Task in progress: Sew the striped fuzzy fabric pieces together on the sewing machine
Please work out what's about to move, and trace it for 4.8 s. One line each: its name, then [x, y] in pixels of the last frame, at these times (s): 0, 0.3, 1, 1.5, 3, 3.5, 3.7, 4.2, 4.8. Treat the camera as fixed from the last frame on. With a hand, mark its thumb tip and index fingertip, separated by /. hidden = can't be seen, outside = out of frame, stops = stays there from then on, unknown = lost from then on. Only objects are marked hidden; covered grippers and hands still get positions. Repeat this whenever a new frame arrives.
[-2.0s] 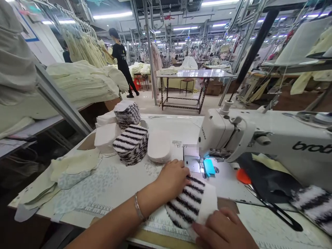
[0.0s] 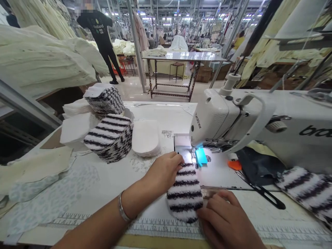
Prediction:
black-and-white striped fuzzy fabric piece: [184, 192] [185, 192] [188, 193] [189, 176] [186, 163] [186, 162] [186, 160] [183, 152] [185, 153]
left hand: [179, 165]/[183, 166] [179, 165]/[183, 166] [192, 178]/[196, 174] [193, 170]/[197, 163] [197, 173]/[195, 173] [196, 174]/[195, 173] [196, 170]/[194, 170] [193, 160]/[194, 160] [196, 159]/[191, 163]
right hand: [206, 211]/[200, 217] [208, 212]/[201, 217] [208, 210]/[202, 214] [211, 194]/[200, 195] [206, 179]/[199, 182] [205, 178]/[199, 184] [204, 175]/[201, 182] [203, 166]/[197, 168] [207, 167]/[201, 166]

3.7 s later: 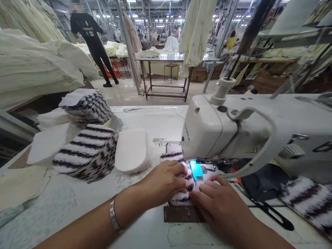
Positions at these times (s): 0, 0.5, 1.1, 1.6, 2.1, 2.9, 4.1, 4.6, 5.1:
black-and-white striped fuzzy fabric piece: [177, 176] [174, 165] [176, 167] [170, 166] [175, 185] [173, 176] [172, 175] [173, 172] [178, 173]
left hand: [190, 188]/[188, 187] [187, 175]/[187, 174] [190, 174]/[184, 177] [185, 167]/[181, 170] [166, 182]/[169, 185] [166, 173]/[169, 177] [184, 179]/[186, 180] [187, 177]/[187, 178] [183, 181]/[182, 182]
right hand: [199, 195]/[195, 202] [197, 182]/[192, 183] [202, 185]/[195, 183] [203, 189]/[197, 190] [199, 193]/[192, 190] [193, 192]/[191, 196] [194, 188]/[192, 193] [195, 183]/[192, 185] [199, 186]/[194, 185]

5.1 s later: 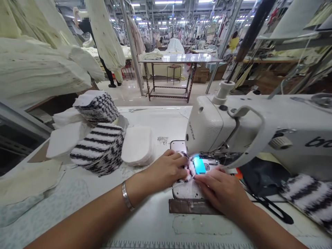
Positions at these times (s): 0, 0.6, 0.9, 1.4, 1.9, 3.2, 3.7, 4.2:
black-and-white striped fuzzy fabric piece: [182, 169] [182, 172] [181, 176] [182, 176] [182, 177] [183, 174] [186, 177] [184, 171]
left hand: [186, 175]/[185, 177] [191, 173]/[191, 173] [189, 175]/[192, 175] [191, 176]/[193, 170] [188, 196]/[185, 196] [195, 192]/[193, 192] [192, 188]/[191, 181] [192, 183]/[192, 175]
right hand: [202, 180]/[197, 179] [202, 178]/[197, 177] [203, 177]/[197, 176] [204, 183]/[198, 183] [199, 196]/[196, 198] [201, 194]/[197, 192] [200, 197]/[198, 204] [200, 186]/[201, 194]

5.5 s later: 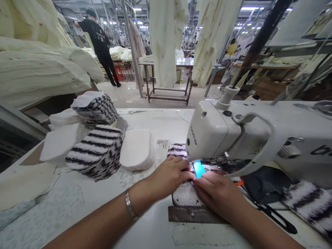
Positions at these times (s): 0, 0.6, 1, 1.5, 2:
black-and-white striped fuzzy fabric piece: [179, 160] [179, 157] [176, 154] [175, 152] [175, 192]
left hand: [192, 179]/[196, 178] [190, 172]/[192, 172] [188, 164]/[187, 166] [188, 164]/[186, 165] [177, 202]/[182, 202]
right hand: [199, 183]/[200, 189] [199, 183]/[195, 184] [199, 183]/[194, 182] [199, 185]/[196, 186] [214, 204]/[202, 187]

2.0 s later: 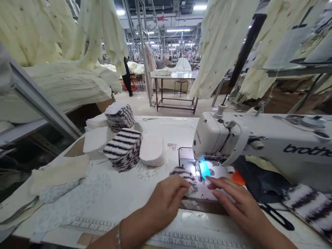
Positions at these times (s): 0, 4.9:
black-and-white striped fuzzy fabric piece: [122, 142] [156, 218]
left hand: [186, 186]/[189, 188] [148, 178]/[148, 176]

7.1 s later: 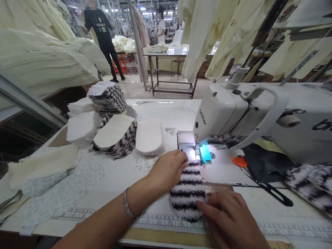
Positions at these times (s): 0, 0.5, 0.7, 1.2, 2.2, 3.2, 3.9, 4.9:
black-and-white striped fuzzy fabric piece: [187, 191] [191, 189] [189, 189] [192, 189] [193, 173] [188, 152] [182, 146] [186, 159]
left hand: [185, 162]/[187, 163] [185, 160]/[186, 164] [185, 160]/[186, 164] [196, 173]/[198, 170] [198, 160]/[200, 157] [199, 158]/[196, 159] [194, 151]/[192, 151] [180, 166]/[184, 165]
right hand: [213, 211]/[199, 204] [213, 210]/[205, 211] [211, 212]/[203, 212] [210, 206]/[202, 208] [212, 188]/[204, 191] [205, 166]/[199, 168] [210, 164]/[204, 162] [212, 167]/[206, 169]

